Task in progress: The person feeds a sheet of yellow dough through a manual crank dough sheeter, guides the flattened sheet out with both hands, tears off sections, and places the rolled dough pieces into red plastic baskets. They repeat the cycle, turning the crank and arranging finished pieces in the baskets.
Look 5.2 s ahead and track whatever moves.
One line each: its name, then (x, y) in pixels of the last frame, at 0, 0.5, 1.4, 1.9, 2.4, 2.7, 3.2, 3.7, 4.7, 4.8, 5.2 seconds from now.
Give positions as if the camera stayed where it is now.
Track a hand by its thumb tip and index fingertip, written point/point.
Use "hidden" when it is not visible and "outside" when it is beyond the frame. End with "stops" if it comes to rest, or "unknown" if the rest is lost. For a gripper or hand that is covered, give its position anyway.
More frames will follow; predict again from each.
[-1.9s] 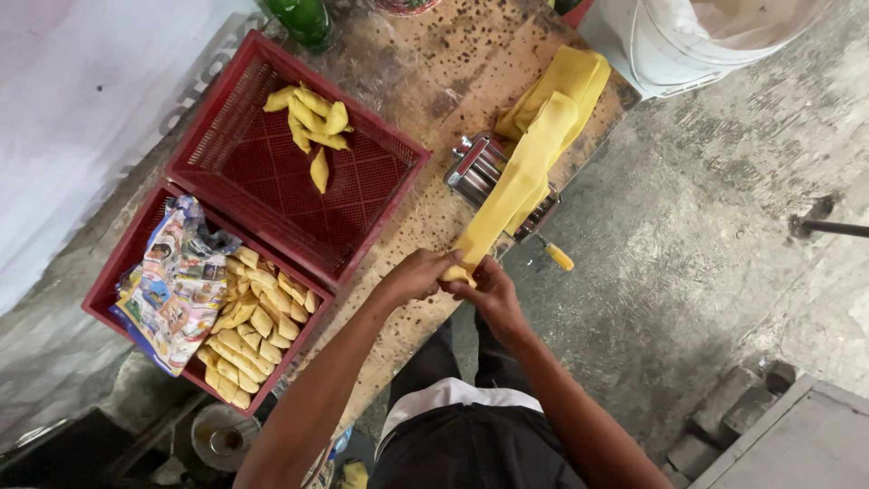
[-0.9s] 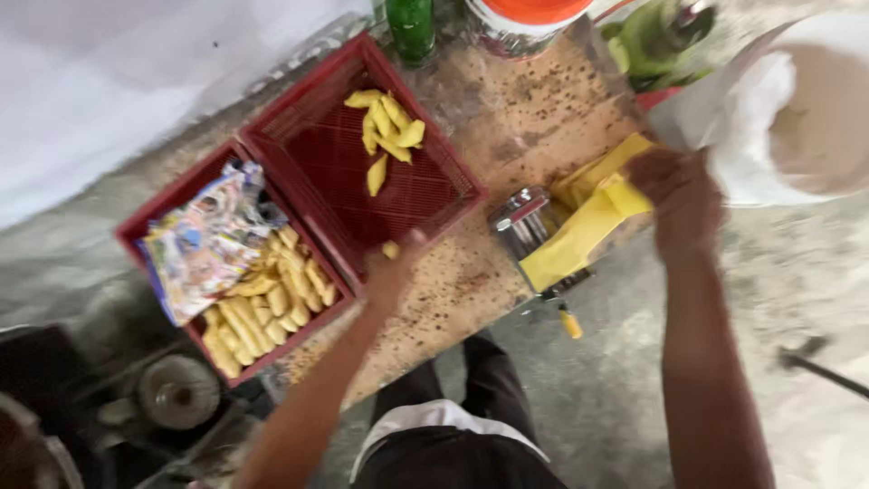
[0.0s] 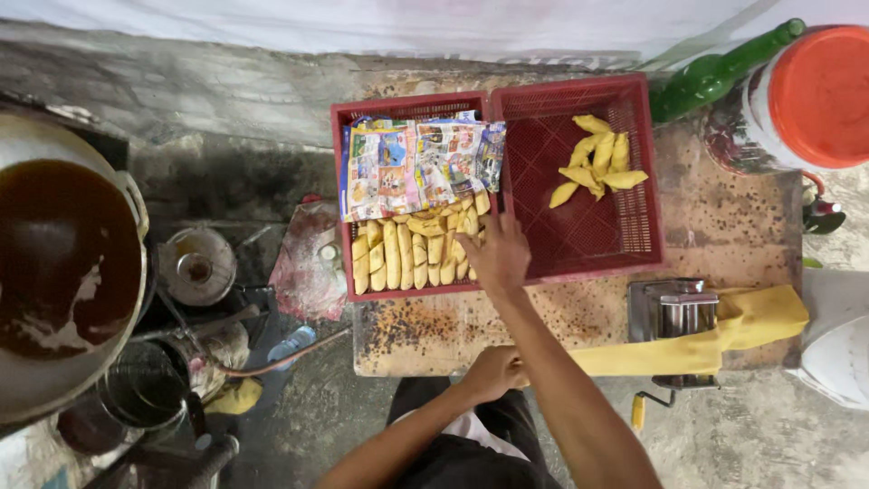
long yellow dough sheet: (686, 353) (695, 359) (677, 360) (671, 361) (685, 361) (756, 349) (674, 354) (660, 356) (612, 343) stops
rolled yellow dough piece: hidden (545, 360) (513, 399) (525, 387) (515, 395) (499, 274) (541, 166) stops
left hand: (527, 374)/(529, 362) (503, 367)/(509, 368) (535, 401)/(520, 404) (544, 375)/(549, 387) (540, 380)/(536, 394) (511, 271)/(529, 267) (570, 371)/(574, 360) (474, 374)/(474, 373) (439, 399)/(443, 393) (423, 398)/(430, 390) (391, 367)/(391, 364)
right hand: (466, 248)/(496, 231) (545, 357)/(548, 338) (520, 410)/(515, 398) (541, 389)/(513, 395) (604, 375)/(590, 365) outside/(829, 373) (485, 328)/(487, 320) (433, 281)/(453, 265) (452, 270)/(468, 266) (437, 277)/(458, 270) (436, 286)/(447, 268)

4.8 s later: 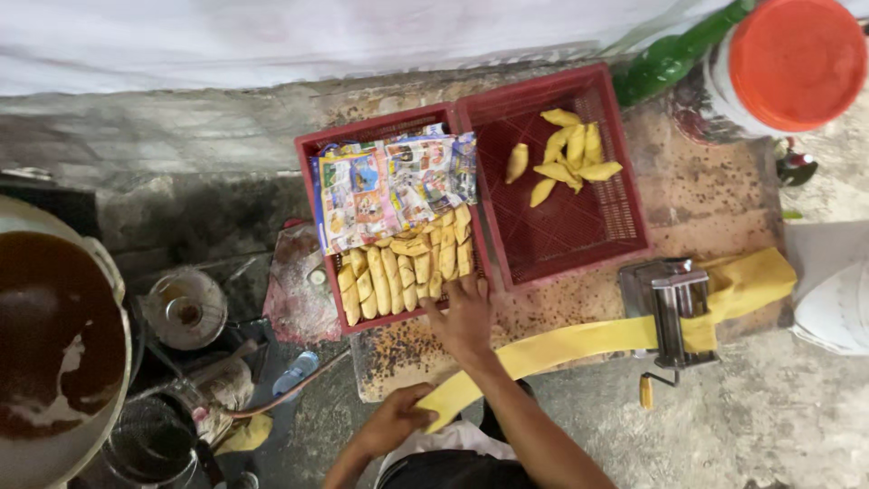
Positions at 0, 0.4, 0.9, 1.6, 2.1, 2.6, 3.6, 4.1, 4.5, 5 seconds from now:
long yellow dough sheet: (618, 336) (611, 335) (611, 353) (586, 372) (582, 377) (583, 373) (610, 348) stops
rolled yellow dough piece: hidden (423, 285) (436, 432) outside outside (396, 470) (535, 141) stops
rolled yellow dough piece: hidden hidden hidden hidden hidden hidden (431, 279) (466, 390) (431, 385) (447, 412)
left hand: (435, 417)/(440, 407) (397, 387)/(397, 384) (401, 430)/(411, 425) (401, 484)/(402, 468) (417, 475)/outside (421, 456)/(411, 462) (465, 399)/(465, 385) (432, 382)/(443, 380) (419, 393)/(425, 373) (465, 416)/(440, 420)
right hand: (430, 292)/(450, 282) (430, 302)/(439, 282) (442, 438)/(451, 416) outside outside (422, 474)/(417, 464) (430, 303)/(440, 288) (462, 393)/(471, 377) (443, 412)/(445, 399) (459, 411)/(452, 402)

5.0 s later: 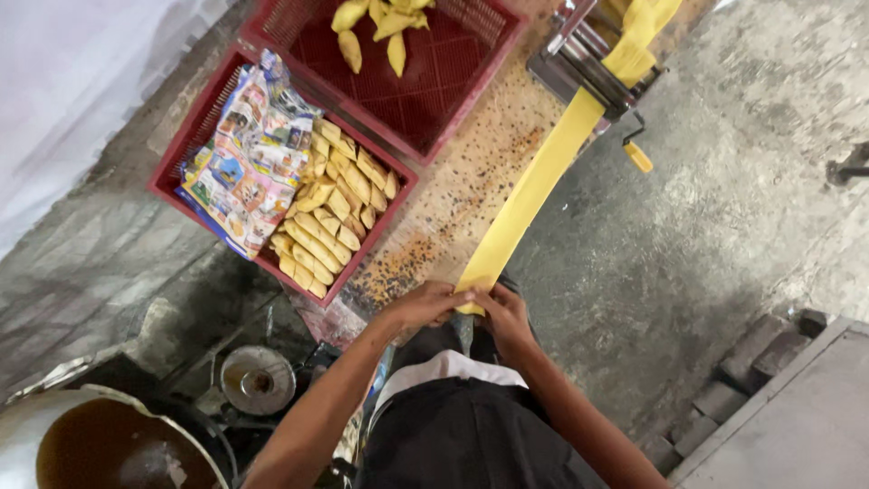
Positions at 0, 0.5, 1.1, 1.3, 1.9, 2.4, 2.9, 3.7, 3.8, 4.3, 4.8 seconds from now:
long yellow dough sheet: (563, 140) (565, 135) (579, 132) (587, 119) (587, 108) (583, 114) (577, 122) (605, 89) (611, 85) (625, 59) (625, 59)
rolled yellow dough piece: (470, 302) (474, 280) (465, 271) (460, 120) (423, 73) stops
rolled yellow dough piece: hidden hidden hidden hidden (346, 198) (507, 205) (490, 240) (517, 202) (520, 196) (460, 158) (447, 45)
left hand: (474, 293)/(462, 312) (462, 267)/(474, 260) (481, 241)/(481, 267) (452, 161)/(468, 151) (525, 215)/(513, 206) (481, 225)/(487, 218) (486, 247)/(479, 218) (515, 193)/(523, 189) (528, 183)/(534, 187) (496, 140)/(488, 161) (438, 12)/outside
right hand: (476, 294)/(469, 292) (479, 268)/(465, 293) (509, 247)/(510, 259) (515, 239)/(511, 261) (356, 207)/(350, 187) (497, 214)/(496, 197) (511, 239)/(502, 236) (526, 188)/(507, 209) (527, 181)/(503, 212) (533, 186)/(520, 197) (568, 208)/(558, 216)

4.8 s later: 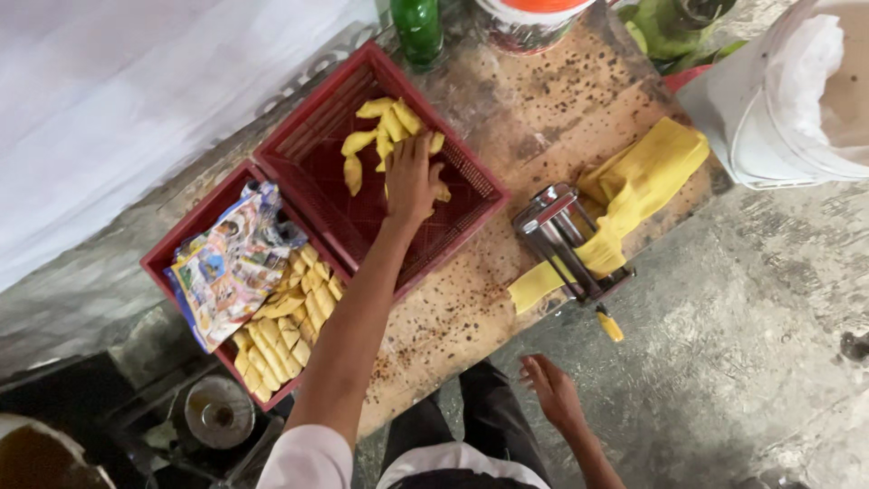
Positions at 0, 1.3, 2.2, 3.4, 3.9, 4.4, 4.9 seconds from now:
long yellow dough sheet: (614, 228) (618, 203) (617, 199) (620, 204) (625, 196) (630, 188) (622, 196)
sheeter crank with yellow handle: (610, 326) (610, 326) (610, 326) hidden hidden hidden (614, 370)
rolled yellow dough piece: (433, 143) (445, 170) stops
left hand: (438, 162)/(428, 134) (622, 214)/(600, 187) (609, 225)/(606, 217) (610, 247)/(603, 222) unknown
right hand: (532, 358)/(525, 359) (571, 371)/(569, 363) (636, 218)/(620, 228) (631, 236)/(625, 231) (638, 263)/(642, 248) (612, 303)/(629, 286) (606, 371)/(597, 352)

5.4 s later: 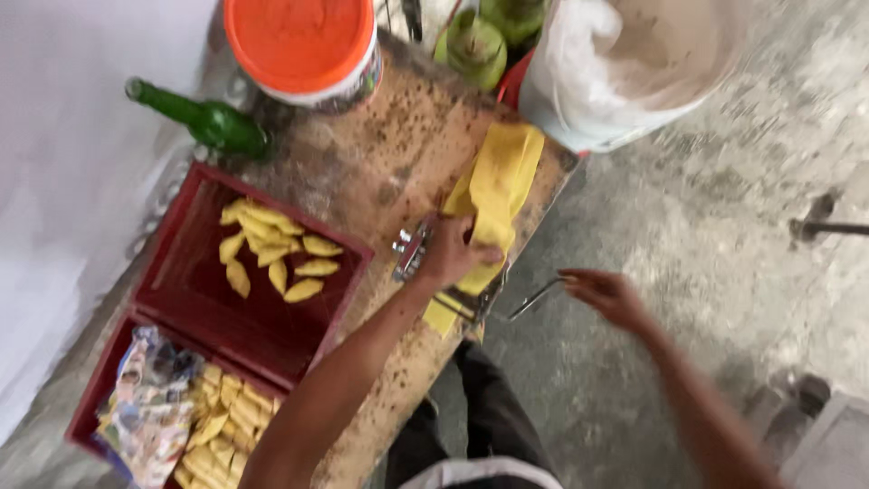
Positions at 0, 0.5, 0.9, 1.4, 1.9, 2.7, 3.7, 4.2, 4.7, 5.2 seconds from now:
sheeter crank with yellow handle: (577, 281) (519, 334) (522, 333) (502, 386) (510, 357) (532, 317) (513, 413) (585, 284) (518, 342) (543, 388)
left hand: (499, 257)/(495, 241) (491, 268)/(489, 241) (486, 283)/(485, 255) (475, 295)/(470, 267) (471, 297)/(449, 255) (503, 226)/(502, 223) (525, 151)/(527, 145) (515, 131)/(530, 139) (491, 177)/(452, 150) (465, 277)/(451, 262)
right hand: (560, 297)/(550, 281) (510, 328)/(506, 318) (511, 334)/(507, 325) (500, 378)/(493, 374) (504, 352)/(500, 344) (521, 313)/(519, 297) (522, 361)/(514, 345) (564, 298)/(551, 292) (505, 349)/(506, 343) (548, 383)/(540, 380)

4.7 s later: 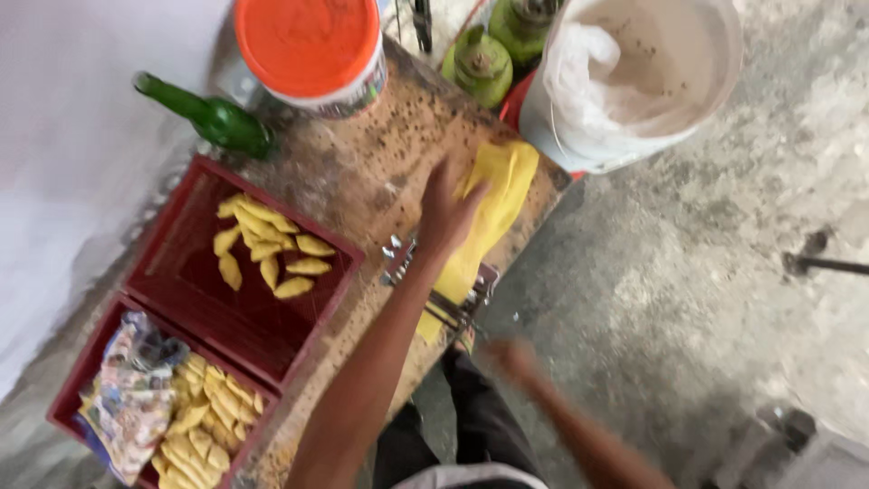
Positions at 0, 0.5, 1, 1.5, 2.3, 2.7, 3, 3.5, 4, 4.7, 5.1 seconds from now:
long yellow dough sheet: (486, 224) (480, 218) (479, 230) (441, 305) (464, 248) (455, 265) (445, 288) (408, 323) (402, 325) (418, 318) (449, 288)
sheeter crank with yellow handle: (500, 353) (520, 400) (566, 292) (522, 325) stops
pale yellow banana slice: hidden hidden hidden hidden hidden hidden hidden hidden (204, 408) (364, 430) (370, 418)
left hand: (481, 190)/(446, 161) (452, 285)/(439, 270) (420, 324)/(414, 304) (369, 434)/(369, 416) (422, 324)/(419, 292) (395, 390)/(396, 371) (402, 424)/(398, 415) (373, 402)/(377, 395) (350, 407)/(354, 396) (362, 423)/(373, 409) (366, 432)/(366, 400)
right hand: (486, 358)/(488, 353) (525, 395)/(518, 392) (544, 309)/(542, 294) (419, 409)/(385, 414) (511, 186)/(510, 192) (454, 268)/(463, 234) (357, 339)/(347, 316) (233, 403)/(204, 396) (220, 414)/(198, 399) (351, 437)/(359, 409) (382, 432)/(382, 418)

